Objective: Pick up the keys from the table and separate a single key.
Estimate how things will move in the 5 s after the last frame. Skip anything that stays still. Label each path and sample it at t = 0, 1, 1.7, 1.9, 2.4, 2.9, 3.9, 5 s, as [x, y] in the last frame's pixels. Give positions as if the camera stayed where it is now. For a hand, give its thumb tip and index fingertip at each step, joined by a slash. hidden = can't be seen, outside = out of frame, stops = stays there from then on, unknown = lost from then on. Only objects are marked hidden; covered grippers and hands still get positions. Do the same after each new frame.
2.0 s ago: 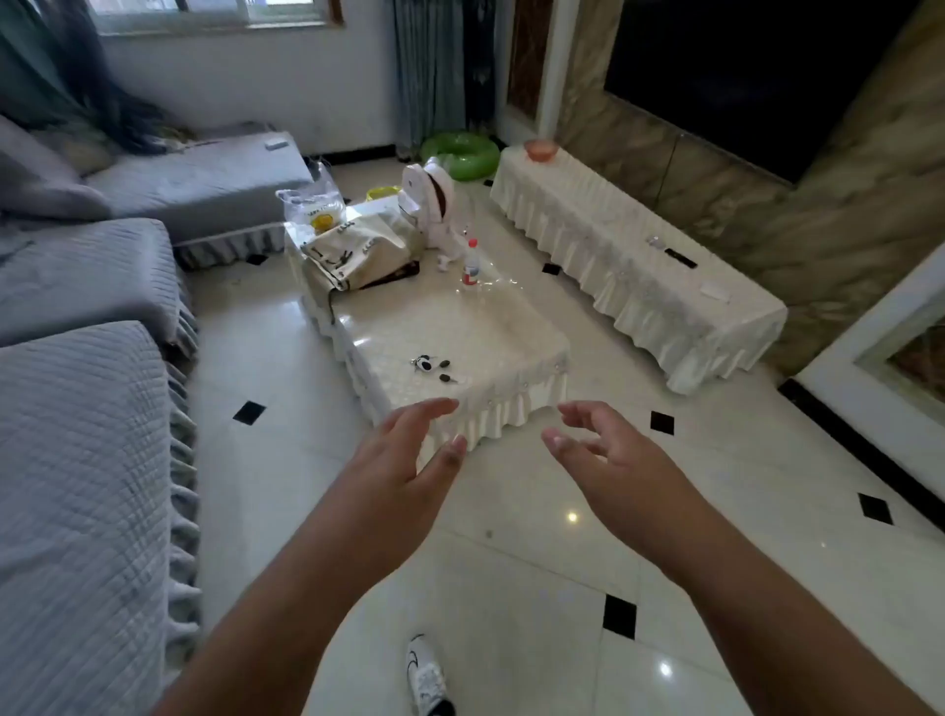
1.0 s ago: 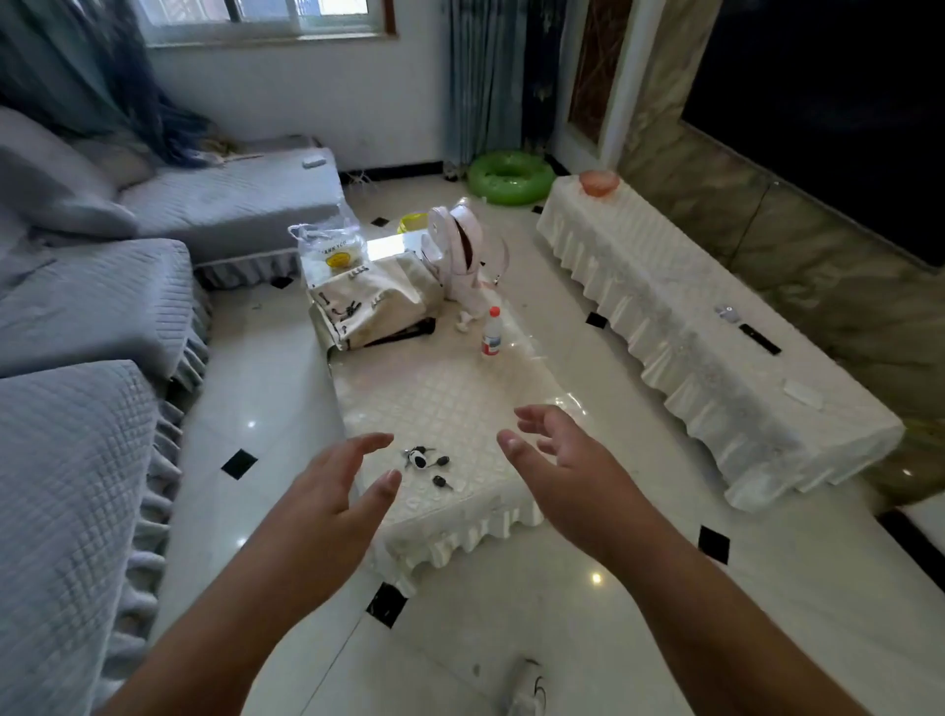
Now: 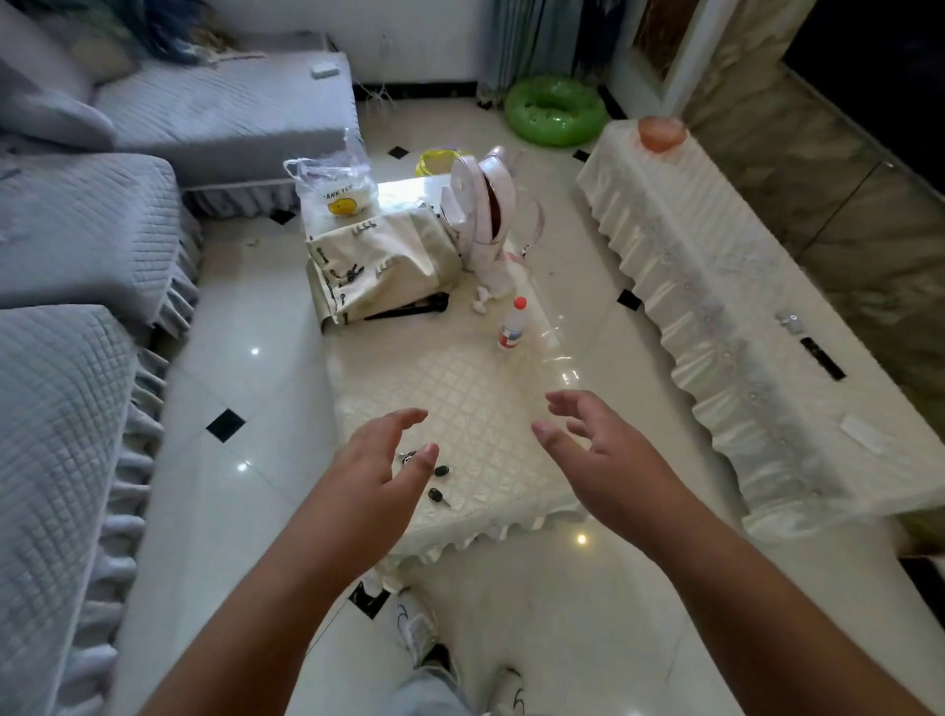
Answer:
black key with small ring: [440, 471] [440, 471] [440, 471] [440, 471] [440, 471] [440, 471] [438, 428] [431, 430]
left hand: [433, 445]/[429, 403] [389, 366]/[374, 348] [394, 398]/[383, 385] [393, 418]/[385, 407] [396, 458]/[396, 443] [425, 466]/[422, 461] [438, 433]/[435, 437] [430, 428]/[431, 420]
right hand: [539, 418]/[546, 390] [461, 348]/[463, 335] [441, 396]/[444, 383] [437, 413]/[441, 400] [432, 441]/[436, 428] [436, 451]/[438, 439] [436, 427]/[438, 429] [432, 428]/[430, 423]

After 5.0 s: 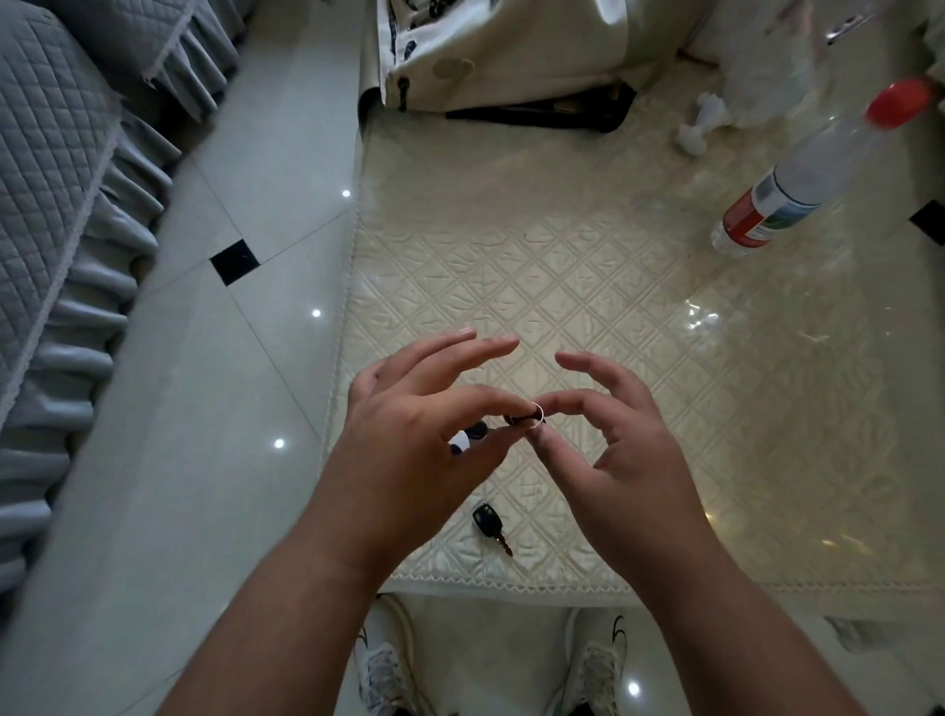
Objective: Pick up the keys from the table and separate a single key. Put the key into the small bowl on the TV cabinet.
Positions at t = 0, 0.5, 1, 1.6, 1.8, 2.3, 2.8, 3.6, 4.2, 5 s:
black key with small ring: [521, 418] [482, 371] [440, 404] [437, 329] hidden hidden hidden hidden hidden hidden
black-headed key: [490, 524] [490, 524] [486, 518] [549, 433] hidden hidden hidden hidden hidden hidden
left hand: [523, 432]/[533, 404] [488, 394]/[489, 387] [439, 416]/[436, 412] [444, 346]/[418, 323] unknown
right hand: [529, 425]/[526, 410] [497, 494]/[508, 469] [482, 536]/[492, 519] [538, 431]/[543, 406] unknown

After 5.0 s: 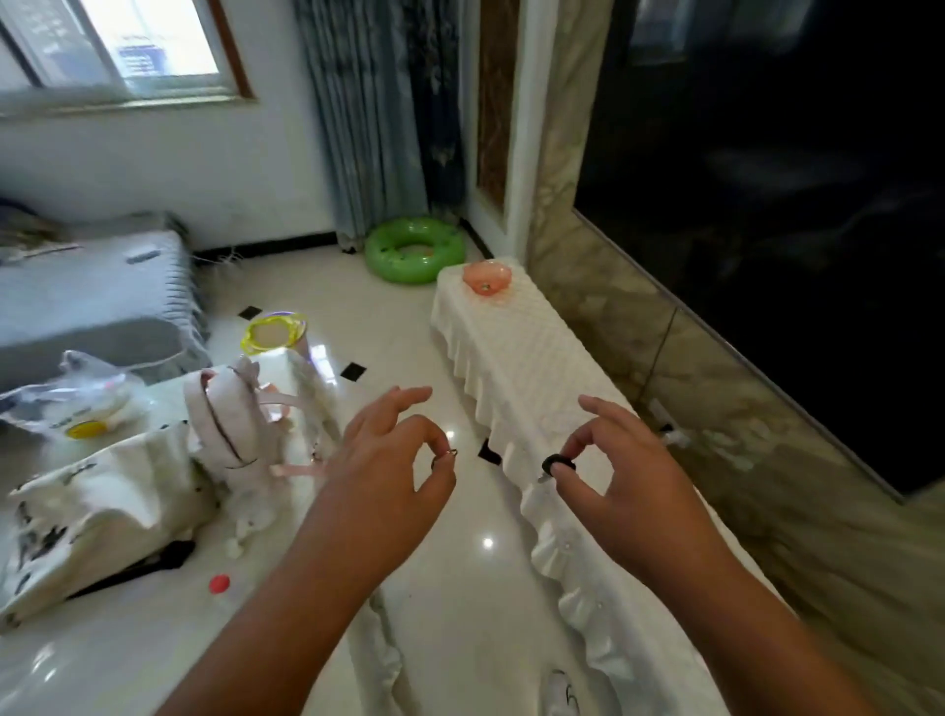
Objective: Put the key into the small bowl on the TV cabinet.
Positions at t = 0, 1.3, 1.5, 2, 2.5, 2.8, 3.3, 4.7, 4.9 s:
black key with small ring: [453, 453] [381, 225] [362, 199] [360, 155] [355, 127] [334, 100] [351, 83] [468, 157] [475, 178]
black-headed key: [557, 465] [440, 265] [416, 247] [392, 184] [383, 149] [371, 134] [388, 124] [474, 209] [479, 228]
left hand: [455, 461]/[448, 461] [386, 260]/[382, 256] [366, 231]/[363, 229] [360, 181]/[357, 175] [352, 148]/[350, 142] [339, 128]/[336, 125] [357, 110]/[355, 109] [469, 179]/[470, 176] [475, 197]/[475, 197]
right hand: [544, 466]/[561, 463] [433, 254]/[438, 249] [407, 235]/[413, 230] [390, 174]/[393, 168] [379, 139]/[382, 134] [365, 124]/[368, 119] [382, 115]/[386, 112] [473, 203]/[476, 204] [479, 222]/[482, 224]

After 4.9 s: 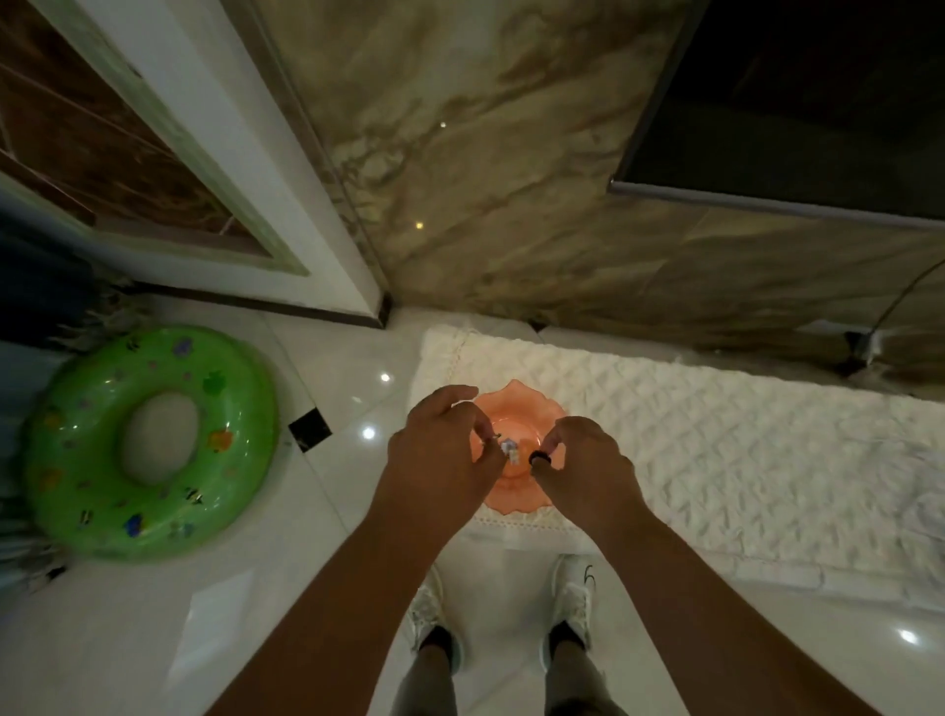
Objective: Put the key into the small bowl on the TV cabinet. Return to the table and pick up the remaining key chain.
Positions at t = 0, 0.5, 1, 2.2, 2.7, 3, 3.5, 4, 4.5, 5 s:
black key with small ring: [496, 440] [505, 441] hidden [500, 474] [500, 474] [500, 474] [500, 474] [500, 474] hidden hidden
black-headed key: [539, 459] [535, 470] [511, 457] [511, 457] [511, 457] [511, 457] [511, 457] [511, 457] hidden hidden
left hand: [500, 446]/[492, 442] [506, 442]/[500, 440] [510, 469]/[504, 464] [513, 392]/[504, 376] unknown
right hand: [532, 455]/[545, 450] [536, 474]/[537, 460] [536, 461]/[538, 442] [550, 370]/[568, 346] unknown

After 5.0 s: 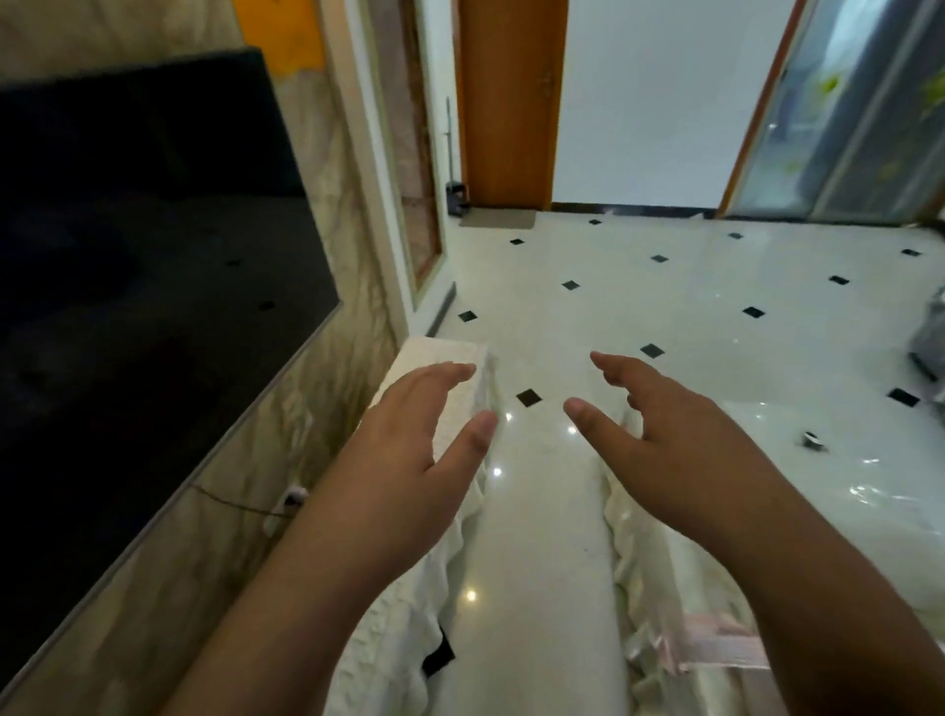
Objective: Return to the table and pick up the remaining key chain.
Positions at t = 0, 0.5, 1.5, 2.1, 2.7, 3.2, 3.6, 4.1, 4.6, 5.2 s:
left hand: [496, 415]/[484, 355] [557, 321]/[555, 293] [555, 208]/[556, 200] [602, 161]/[602, 153] [616, 133]/[621, 129] [658, 126]/[664, 125] [711, 108]/[716, 106] [794, 116]/[808, 116] [843, 138]/[863, 141] outside
right hand: [574, 400]/[591, 343] [610, 342]/[637, 316] [581, 213]/[599, 203] [630, 165]/[643, 160] [639, 137]/[654, 134] [680, 142]/[696, 142] [728, 120]/[742, 122] [810, 135]/[831, 141] [844, 156]/[863, 167] outside

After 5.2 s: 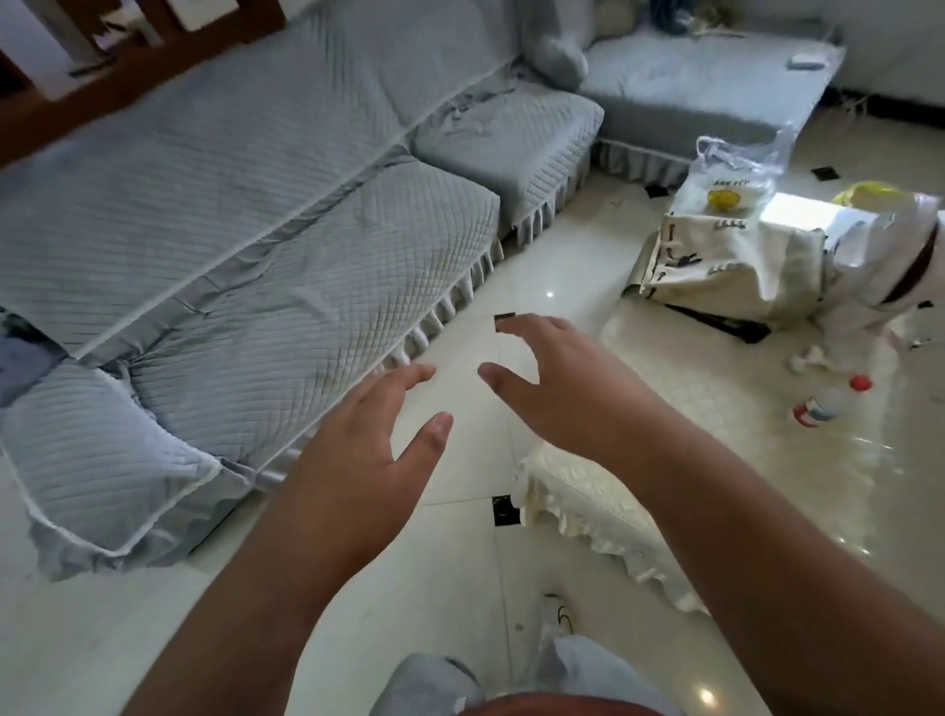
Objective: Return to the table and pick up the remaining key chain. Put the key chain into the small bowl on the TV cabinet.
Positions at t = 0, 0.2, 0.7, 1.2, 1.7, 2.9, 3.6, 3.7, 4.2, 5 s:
key chain with white and black fob: [615, 437] [615, 437] [615, 437] [615, 437] [615, 437] [612, 428] [623, 375] [630, 348] [740, 205] [687, 383]
left hand: [444, 416]/[436, 361] [470, 346]/[470, 305] [513, 280]/[532, 257] [599, 286]/[614, 265] [631, 279]/[637, 264] [604, 358]/[607, 348] [633, 301]/[636, 290] [642, 276]/[647, 262] [716, 117]/[735, 86] [676, 265]/[756, 241]
right hand: [482, 360]/[500, 312] [518, 333]/[541, 298] [580, 311]/[617, 304] [663, 327]/[692, 325] [666, 350]/[683, 350] [610, 424]/[617, 423] [630, 360]/[636, 360] [642, 336]/[645, 338] [758, 175]/[770, 167] [748, 366]/[747, 373]

